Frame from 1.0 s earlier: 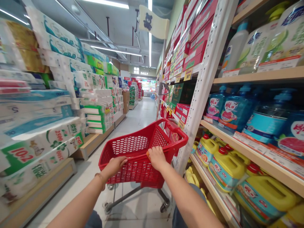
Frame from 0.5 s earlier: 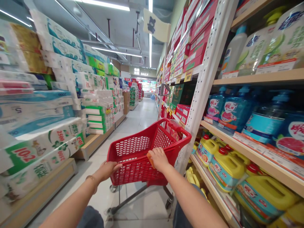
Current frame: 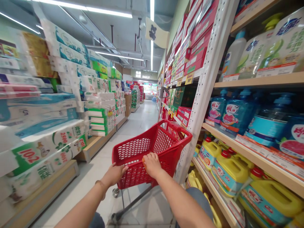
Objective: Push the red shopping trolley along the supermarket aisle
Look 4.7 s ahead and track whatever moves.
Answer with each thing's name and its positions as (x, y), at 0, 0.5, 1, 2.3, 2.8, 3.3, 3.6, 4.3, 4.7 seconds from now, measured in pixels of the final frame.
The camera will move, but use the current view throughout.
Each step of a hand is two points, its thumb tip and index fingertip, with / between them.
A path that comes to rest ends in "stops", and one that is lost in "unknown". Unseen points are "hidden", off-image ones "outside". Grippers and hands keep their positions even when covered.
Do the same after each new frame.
red shopping trolley: (150, 154) (150, 154) (149, 155) (143, 154) (141, 153) (144, 153) stops
orange cleaning cloth: (144, 160) (152, 162) (143, 177) (142, 174) (151, 174) (147, 178) (159, 172) (149, 185) (160, 180)
left hand: (128, 166)/(125, 173) (133, 174)/(126, 177) (136, 184)/(130, 183) (133, 173)/(130, 178) (133, 172)/(129, 178) (140, 176)/(138, 178) (138, 175)/(139, 169) (144, 177)/(144, 171) (144, 158)/(143, 160)
right hand: (145, 163)/(143, 159) (153, 162)/(149, 158) (145, 180)/(140, 173) (143, 178)/(143, 169) (154, 173)/(152, 171) (149, 176)/(148, 173) (162, 172)/(159, 165) (150, 184)/(150, 179) (161, 180)/(159, 174)

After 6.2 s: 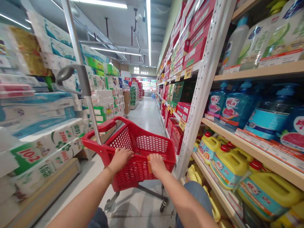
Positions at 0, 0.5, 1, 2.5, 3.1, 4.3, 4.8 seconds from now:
red shopping trolley: (135, 157) (137, 156) (137, 156) (141, 154) (149, 150) (151, 148) (145, 149)
orange cleaning cloth: (150, 165) (161, 164) (146, 161) (132, 159) (140, 155) (143, 144) (153, 142)
left hand: (134, 155)/(133, 156) (126, 152)/(122, 153) (126, 152)/(122, 153) (114, 153)/(108, 151) (138, 149)/(131, 149) (136, 155)/(135, 152) (148, 152)/(150, 145)
right hand: (151, 161)/(150, 159) (162, 162)/(161, 159) (147, 159)/(147, 156) (134, 156)/(133, 152) (142, 149)/(139, 143) (138, 155)/(137, 143) (151, 153)/(147, 140)

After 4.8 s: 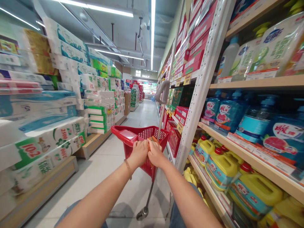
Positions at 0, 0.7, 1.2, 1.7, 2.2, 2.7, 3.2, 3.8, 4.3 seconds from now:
red shopping trolley: (144, 148) (138, 148) (140, 148) (140, 147) (141, 147) (142, 146) (145, 147) (146, 147) (151, 147)
orange cleaning cloth: (152, 142) (153, 141) (155, 145) (149, 143) (160, 144) (146, 140) (159, 142) (150, 141) (142, 141)
left hand: (147, 151)/(149, 144) (132, 144)/(128, 132) (135, 146)/(132, 138) (136, 146)/(131, 142) (137, 147)/(134, 143) (139, 147)/(134, 143) (142, 147)/(139, 143) (133, 148)/(132, 143) (140, 150)/(139, 148)
right hand: (150, 152)/(147, 140) (148, 148)/(145, 143) (157, 150)/(155, 139) (147, 148)/(147, 137) (162, 148)/(161, 138) (144, 150)/(143, 138) (160, 148)/(159, 137) (151, 148)/(148, 138) (141, 152)/(140, 140)

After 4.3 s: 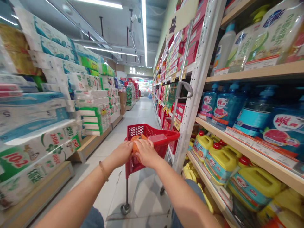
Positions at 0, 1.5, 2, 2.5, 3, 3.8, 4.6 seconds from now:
red shopping trolley: (147, 147) (139, 153) (132, 154) (132, 158) (136, 157) (140, 157) (143, 152)
orange cleaning cloth: (137, 142) (154, 149) (149, 146) (155, 145) (158, 146) (149, 152) (137, 158)
left hand: (136, 151)/(135, 149) (138, 151)/(138, 145) (131, 152)/(131, 148) (127, 157)/(129, 154) (118, 161)/(119, 160) (113, 165)/(112, 171) (117, 169)/(115, 174)
right hand: (137, 153)/(134, 141) (155, 154)/(153, 144) (152, 151)/(148, 143) (156, 150)/(153, 143) (159, 152)/(157, 144) (151, 155)/(147, 150) (141, 162)/(137, 155)

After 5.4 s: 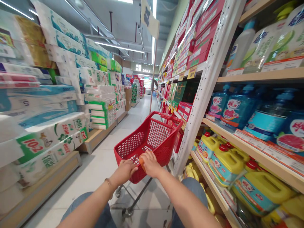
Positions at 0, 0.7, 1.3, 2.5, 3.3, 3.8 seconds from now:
orange cleaning cloth: (142, 161) (147, 163) (151, 164) (151, 167) (153, 169) (162, 170)
left hand: (138, 168)/(135, 172) (136, 166)/(133, 169) (130, 165)/(129, 167) (150, 170)/(148, 169) (153, 165)/(149, 161) unknown

